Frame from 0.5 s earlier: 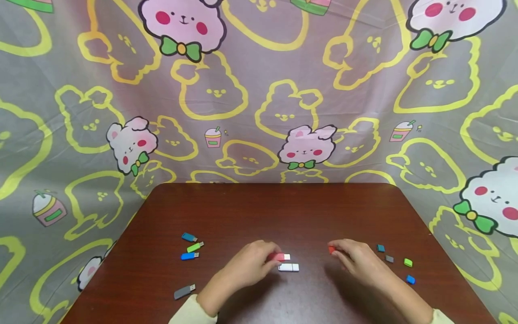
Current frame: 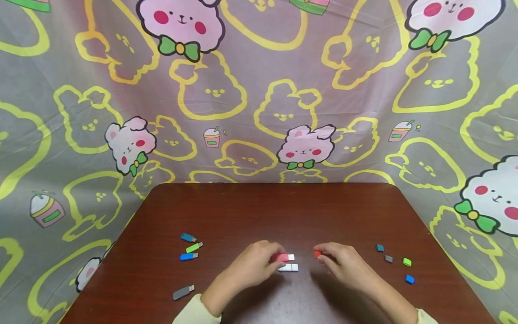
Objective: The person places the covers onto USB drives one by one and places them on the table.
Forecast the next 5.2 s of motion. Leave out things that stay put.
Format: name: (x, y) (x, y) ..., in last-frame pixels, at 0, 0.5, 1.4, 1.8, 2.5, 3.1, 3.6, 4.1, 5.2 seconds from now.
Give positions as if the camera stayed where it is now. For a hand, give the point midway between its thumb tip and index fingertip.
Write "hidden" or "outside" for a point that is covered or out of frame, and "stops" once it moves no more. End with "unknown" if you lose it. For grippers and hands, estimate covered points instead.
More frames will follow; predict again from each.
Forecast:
red USB drive: (283, 257) (287, 257) (291, 259) (291, 258) (294, 256) (293, 254) (290, 253) (278, 252) (260, 258)
red USB cap: (317, 254) (307, 256) (304, 258) (304, 258) (302, 256) (300, 254) (299, 253) (286, 252) (267, 260)
left hand: (285, 260) (288, 261) (292, 261) (294, 261) (295, 259) (296, 257) (292, 254) (277, 254) (259, 261)
right hand: (315, 255) (304, 258) (300, 259) (299, 259) (298, 257) (297, 256) (297, 252) (309, 250) (349, 254)

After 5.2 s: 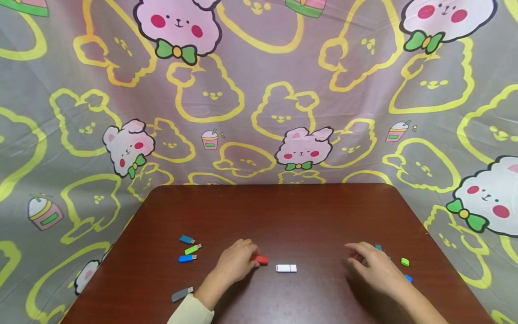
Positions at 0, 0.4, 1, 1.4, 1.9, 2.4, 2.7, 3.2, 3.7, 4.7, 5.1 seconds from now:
teal USB drive: (187, 239) (187, 239) (187, 239) (187, 239) (187, 239) (187, 239) (187, 239) (187, 239) (189, 237) (215, 235) (229, 239)
teal USB cap: (378, 247) (378, 247) (378, 247) (378, 247) (378, 247) (378, 247) (377, 248) (377, 246) (378, 243) (356, 239) (349, 241)
left hand: (258, 262) (257, 264) (255, 265) (242, 259) (216, 245) (192, 241) (188, 241) (189, 243) (192, 240) (216, 238) (230, 241)
right hand: (347, 254) (361, 255) (375, 254) (380, 252) (377, 248) (376, 248) (376, 248) (376, 249) (376, 244) (357, 241) (349, 243)

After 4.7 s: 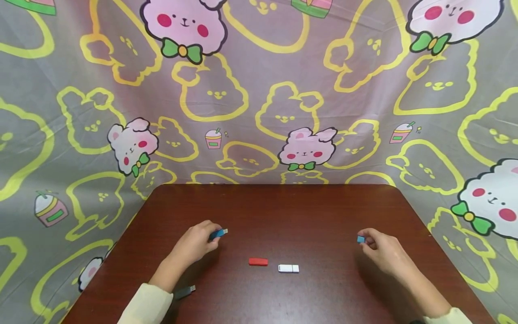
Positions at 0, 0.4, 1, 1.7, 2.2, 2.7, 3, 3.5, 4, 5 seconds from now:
teal USB drive: (219, 234) (233, 238) (248, 241) (264, 245) (272, 248) (280, 250) (283, 252) (288, 250) (290, 250) (293, 253)
teal USB cap: (361, 239) (353, 241) (341, 244) (326, 247) (315, 252) (308, 252) (304, 252) (301, 249) (302, 249) (300, 253)
left hand: (219, 237) (233, 241) (249, 245) (264, 248) (272, 251) (280, 253) (283, 254) (288, 253) (290, 252) (293, 254)
right hand: (360, 242) (353, 244) (340, 246) (325, 250) (314, 255) (307, 255) (302, 254) (300, 253) stops

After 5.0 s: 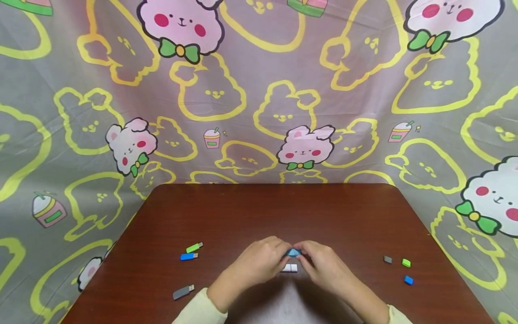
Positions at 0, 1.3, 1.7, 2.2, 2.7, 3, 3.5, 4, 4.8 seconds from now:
teal USB drive: (291, 253) (308, 258) (315, 260) (319, 264) stops
teal USB cap: (297, 253) (319, 259) (325, 261) (327, 264) stops
left hand: (290, 254) (273, 259) (255, 255) (224, 242) (200, 240) (196, 243) (196, 246) stops
right hand: (295, 254) (315, 261) (323, 263) (327, 267) (326, 268) (327, 268) (338, 266) (363, 260) (399, 260)

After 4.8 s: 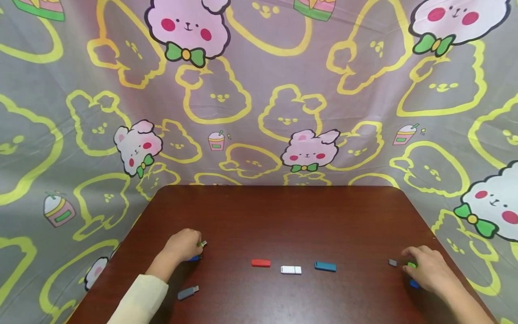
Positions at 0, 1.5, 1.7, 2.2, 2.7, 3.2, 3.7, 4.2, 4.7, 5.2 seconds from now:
lime green USB drive: (200, 245) (205, 243) (206, 243) (211, 244) (215, 245) (224, 248) (231, 250) (239, 252) (249, 253) (256, 255)
lime green USB cap: (412, 265) hidden (410, 264) (406, 260) (394, 257) (385, 257) (375, 258) (364, 256) (354, 256) (347, 256)
left hand: (198, 249) (204, 248) (205, 248) (209, 249) (215, 249) (223, 251) (232, 254) (239, 256) (248, 256) (256, 258)

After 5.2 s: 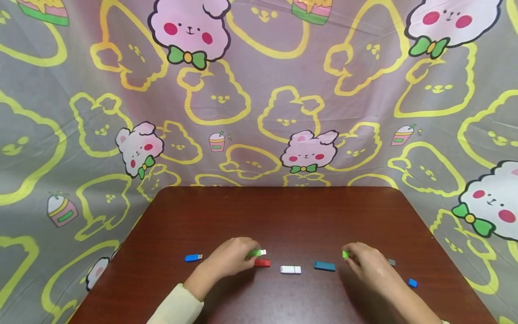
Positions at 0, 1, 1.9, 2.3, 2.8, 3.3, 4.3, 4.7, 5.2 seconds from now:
lime green USB drive: (257, 253) (270, 255) (283, 258) (286, 259) (288, 259) (289, 260) stops
lime green USB cap: (346, 254) (325, 255) (308, 259) (303, 261) (301, 260) stops
left hand: (256, 257) (268, 261) (280, 264) (284, 265) (286, 264) (288, 265) stops
right hand: (344, 258) (324, 259) (307, 263) (301, 264) (299, 264) (298, 264) stops

